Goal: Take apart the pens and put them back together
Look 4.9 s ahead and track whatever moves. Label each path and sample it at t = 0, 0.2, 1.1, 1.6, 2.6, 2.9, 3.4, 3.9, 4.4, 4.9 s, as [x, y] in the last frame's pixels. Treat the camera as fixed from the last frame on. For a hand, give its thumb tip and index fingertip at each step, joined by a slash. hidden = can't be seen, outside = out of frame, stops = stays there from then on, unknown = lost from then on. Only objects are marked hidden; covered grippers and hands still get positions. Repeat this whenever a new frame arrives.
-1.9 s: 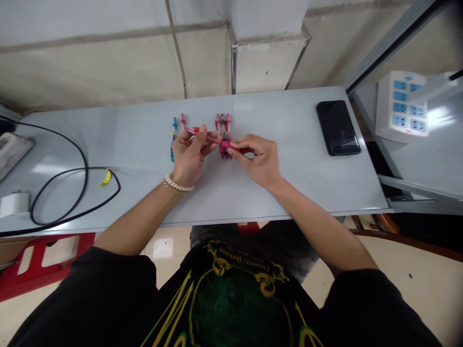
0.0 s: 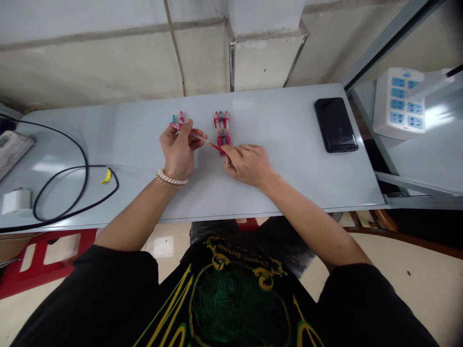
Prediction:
red pen grip with refill: [219, 149] [218, 149] [224, 146] [231, 139] [224, 150] [224, 150] stops
left hand: [193, 113]/[192, 128] [193, 112]/[191, 128] [181, 111]/[181, 126] [188, 113]/[185, 125] [183, 113]/[185, 124] stops
right hand: [229, 156]/[221, 148] [228, 160]/[217, 145] [228, 155]/[219, 141] [232, 147]/[228, 129] [225, 152]/[221, 147] stops

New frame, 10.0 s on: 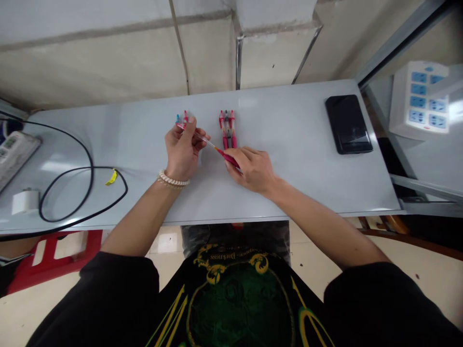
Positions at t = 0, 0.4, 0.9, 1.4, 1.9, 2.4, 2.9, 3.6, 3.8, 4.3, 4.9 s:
red pen's clear barrel: [192, 132] [208, 137] [208, 134] [201, 131] [201, 132] [201, 131] [203, 131] [201, 131] [201, 130] [173, 131] [166, 136]
red pen grip with refill: [229, 158] [234, 154] [229, 147] [226, 145] [227, 145] [229, 147] [229, 146] [230, 150] [223, 150] [198, 160] [197, 162]
left hand: [197, 109]/[195, 126] [220, 127]/[211, 135] [219, 128]/[213, 132] [212, 121]/[205, 130] [216, 121]/[205, 129] [213, 120]/[205, 129] [214, 122]/[206, 129] [212, 125]/[206, 130] [215, 127]/[206, 131] [155, 101]/[174, 138] [139, 101]/[166, 141]
right hand: [227, 158]/[223, 154] [231, 152]/[231, 155] [228, 149]/[229, 143] [230, 149]/[226, 144] [231, 148]/[231, 156] [228, 151]/[228, 148] [228, 149]/[229, 149] [224, 150]/[233, 162] [220, 153]/[234, 169] [225, 155]/[231, 163] [224, 158]/[231, 165]

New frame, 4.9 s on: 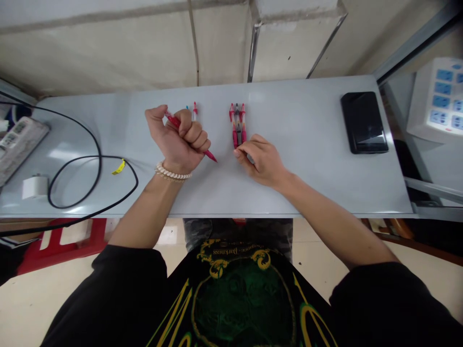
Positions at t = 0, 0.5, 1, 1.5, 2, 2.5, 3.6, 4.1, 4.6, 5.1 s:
red pen's clear barrel: [178, 125] [168, 106] [175, 116] [169, 117] stops
red pen grip with refill: [208, 154] [191, 142] [178, 143] [167, 142] stops
red pen's clear barrel: [243, 114] [243, 114] [243, 114] [245, 116] [209, 120] [212, 122] [210, 119] [211, 121] [190, 114] [190, 113]
red pen grip with refill: [244, 136] [244, 136] [244, 132] [249, 137] [229, 141] [238, 134] [241, 134] [239, 136] [243, 129] [242, 124]
left hand: [152, 88]/[177, 131] [156, 85]/[168, 110] [165, 94]/[173, 99] [137, 94]/[142, 97] [222, 113]/[217, 106] [225, 116]/[216, 123] [219, 109]/[211, 119] [221, 111]/[214, 120] [193, 96]/[193, 110] [195, 95]/[195, 110]
right hand: [235, 152]/[240, 160] [240, 146]/[237, 145] [246, 146]/[242, 148] [248, 145]/[249, 146] [235, 147]/[234, 142] [243, 140]/[236, 139] [238, 145]/[241, 135] [243, 131]/[241, 140] [250, 126]/[252, 134] [247, 130]/[255, 133]

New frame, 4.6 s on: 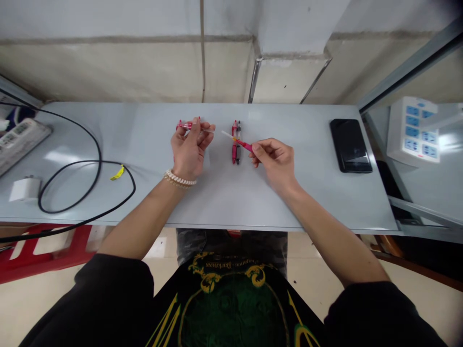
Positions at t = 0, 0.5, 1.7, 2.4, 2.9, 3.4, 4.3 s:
red pen's clear barrel: [195, 127] [196, 127] [214, 135] [214, 135] [214, 136] [215, 136] [195, 144]
red pen grip with refill: [246, 146] [245, 142] [242, 150] [239, 150] [241, 151] [240, 152] [212, 172]
left hand: [200, 112]/[199, 124] [202, 112]/[201, 125] [224, 126]/[217, 134] [224, 125]/[218, 133] [219, 128]/[218, 133] [225, 126]/[219, 134] [190, 111]/[199, 137]
right hand: [251, 143]/[252, 149] [248, 146]/[255, 149] [240, 157]/[246, 142] [241, 154]/[243, 155] [240, 155]/[242, 152] [243, 153]/[247, 168] [243, 152]/[245, 165]

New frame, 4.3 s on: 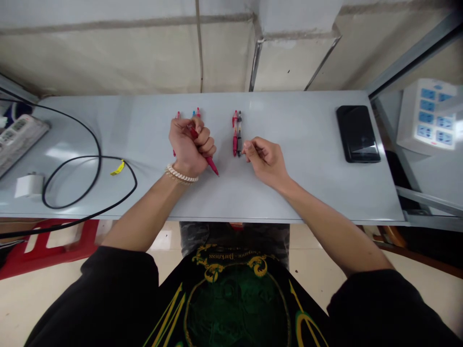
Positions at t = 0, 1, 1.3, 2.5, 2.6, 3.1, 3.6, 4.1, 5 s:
red pen's clear barrel: [195, 136] [191, 130] [195, 123] hidden hidden hidden hidden hidden hidden
red pen grip with refill: [212, 165] [206, 157] [205, 157] [204, 165] stops
gray pen: [239, 133] [239, 133] [242, 134] [245, 131] [235, 129] [224, 133] stops
left hand: [188, 100]/[197, 128] [185, 98]/[193, 121] [211, 120]/[192, 105] [226, 129]/[219, 123] [226, 125]/[218, 116] [217, 116]/[210, 112] [215, 113]/[205, 118] stops
right hand: [244, 142]/[246, 157] [239, 154]/[237, 154] [239, 156]/[239, 160] [248, 143]/[248, 141] [245, 145]/[246, 141] [242, 147]/[233, 143] [242, 142]/[238, 139] [243, 141]/[242, 138] [241, 143]/[243, 139]

